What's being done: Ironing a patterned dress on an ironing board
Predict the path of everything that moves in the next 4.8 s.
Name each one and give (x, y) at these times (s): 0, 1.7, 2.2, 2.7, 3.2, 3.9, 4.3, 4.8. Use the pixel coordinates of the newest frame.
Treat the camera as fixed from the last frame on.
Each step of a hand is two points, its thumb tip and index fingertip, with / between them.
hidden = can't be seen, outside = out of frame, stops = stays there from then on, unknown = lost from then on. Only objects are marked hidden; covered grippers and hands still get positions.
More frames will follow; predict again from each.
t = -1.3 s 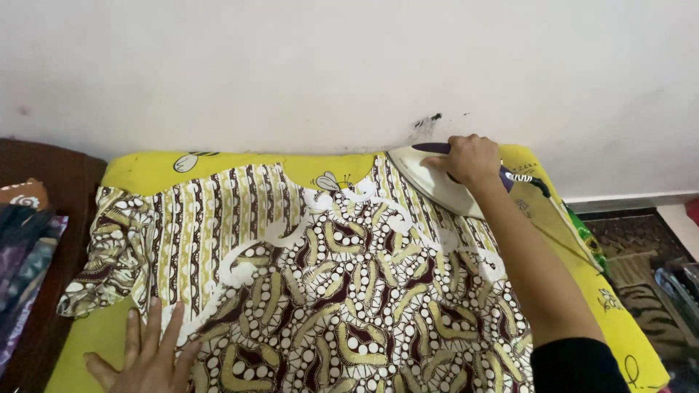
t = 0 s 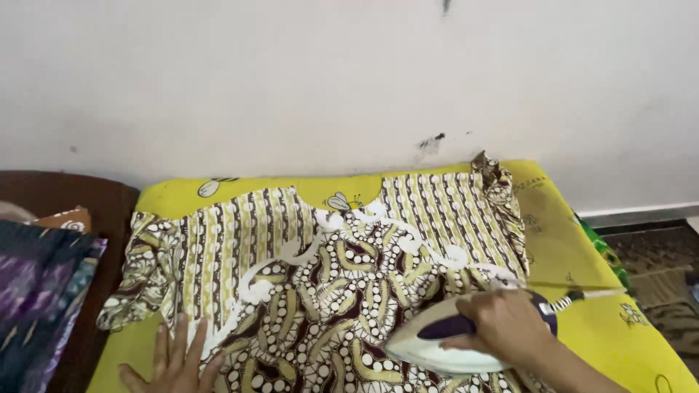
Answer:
white and purple iron: (470, 333) (593, 227) (392, 320) (290, 216) (299, 277) (347, 311) (312, 197) (441, 298)
left hand: (227, 357)/(205, 319) (221, 355)/(201, 318) (219, 355)/(188, 319) (221, 329)/(194, 316) (202, 235)/(187, 225) (193, 230)/(184, 224) stops
right hand: (442, 338)/(471, 316) (625, 288)/(583, 218) (365, 346)/(393, 313) (252, 216)/(287, 192) (280, 285)/(302, 261) (328, 313)/(345, 296) (284, 191)/(308, 171) (425, 293)/(446, 289)

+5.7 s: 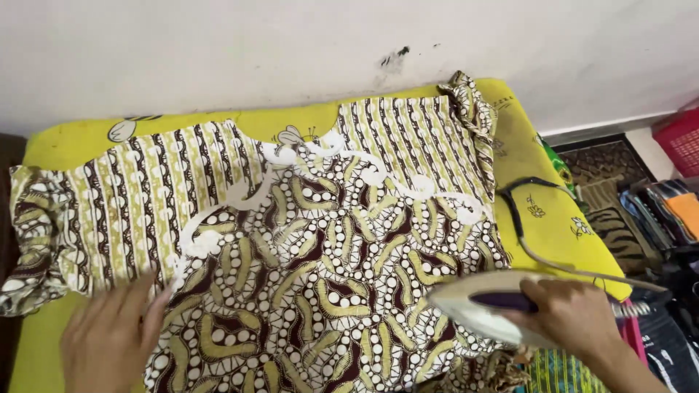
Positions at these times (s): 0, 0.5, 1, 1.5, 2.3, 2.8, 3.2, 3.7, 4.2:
white and purple iron: (516, 308) (368, 188) (427, 307) (199, 274) (296, 326) (390, 185) (530, 254) (546, 175) (546, 175)
brown and yellow patterned dress: (306, 257) (306, 257) (306, 257) (306, 257) (306, 257) (306, 257) (306, 257) (306, 257) (327, 257)
left hand: (172, 304)/(155, 271) (163, 390)/(148, 386) (158, 392)/(125, 380) outside/(82, 389) outside/(107, 372) (242, 343)/(194, 314) (236, 353)/(192, 317) (146, 363)/(141, 331) (129, 294)/(141, 278)
right hand: (504, 310)/(525, 296) (337, 196)/(360, 173) (399, 355)/(423, 319) (116, 326)/(163, 286) (227, 377)/(282, 351) (364, 179)/(375, 169) (532, 227)/(554, 246) (513, 153)/(545, 120) (466, 188)/(473, 191)

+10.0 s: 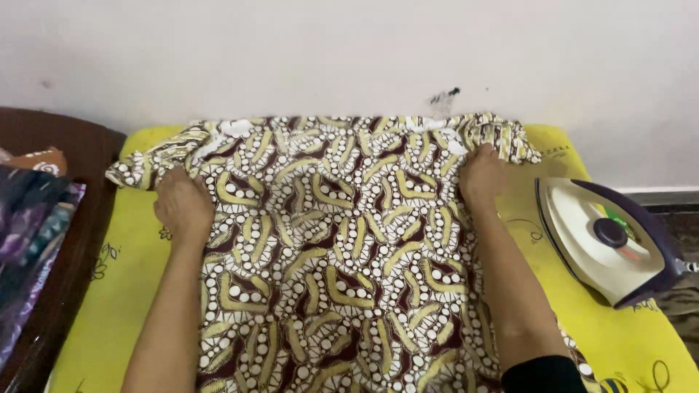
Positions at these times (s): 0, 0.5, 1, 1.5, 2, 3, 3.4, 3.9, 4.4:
white and purple iron: (606, 238) (606, 238) (606, 238) (606, 238) (517, 323) (417, 207) (380, 286) (270, 213) (250, 296)
left hand: (197, 179)/(181, 180) (248, 195)/(229, 193) (251, 232)/(236, 199) (177, 324)/(160, 288) (181, 335)/(161, 295) (161, 329)/(139, 311) (171, 333)/(147, 340) (159, 331)/(146, 340) (169, 334)/(150, 343)
right hand: (467, 156)/(479, 159) (406, 181)/(419, 159) (417, 218)/(433, 186) (660, 192)/(683, 179) (524, 281)/(548, 266) (399, 196)/(430, 184) (365, 274)/(375, 262) (244, 192)/(271, 189) (214, 293)/(254, 261)

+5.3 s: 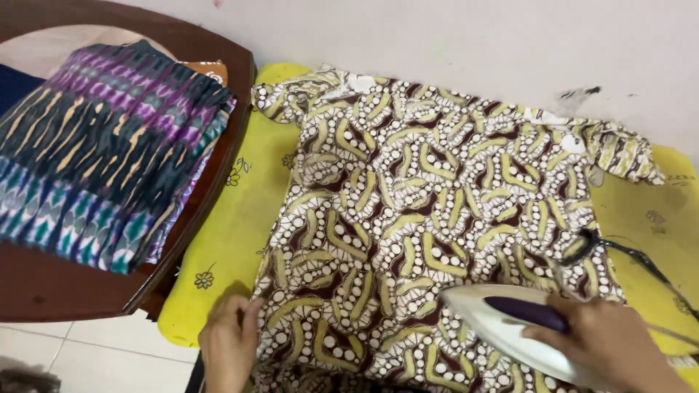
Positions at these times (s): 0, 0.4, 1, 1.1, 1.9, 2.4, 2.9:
white and purple iron: (530, 331) (332, 285) (486, 341) (473, 331) (445, 286) (550, 168) (577, 353)
left hand: (257, 305)/(249, 316) (249, 306)/(244, 325) (267, 305)/(257, 301) (304, 297)/(301, 280) (334, 288)/(299, 248) (328, 288)/(295, 246) (323, 292)/(293, 249)
right hand: (520, 332)/(538, 318) (307, 277)/(329, 268) (469, 346)/(498, 340) (453, 334)/(484, 321) (422, 282)/(447, 266) (535, 148)/(569, 154) (563, 343)/(588, 336)

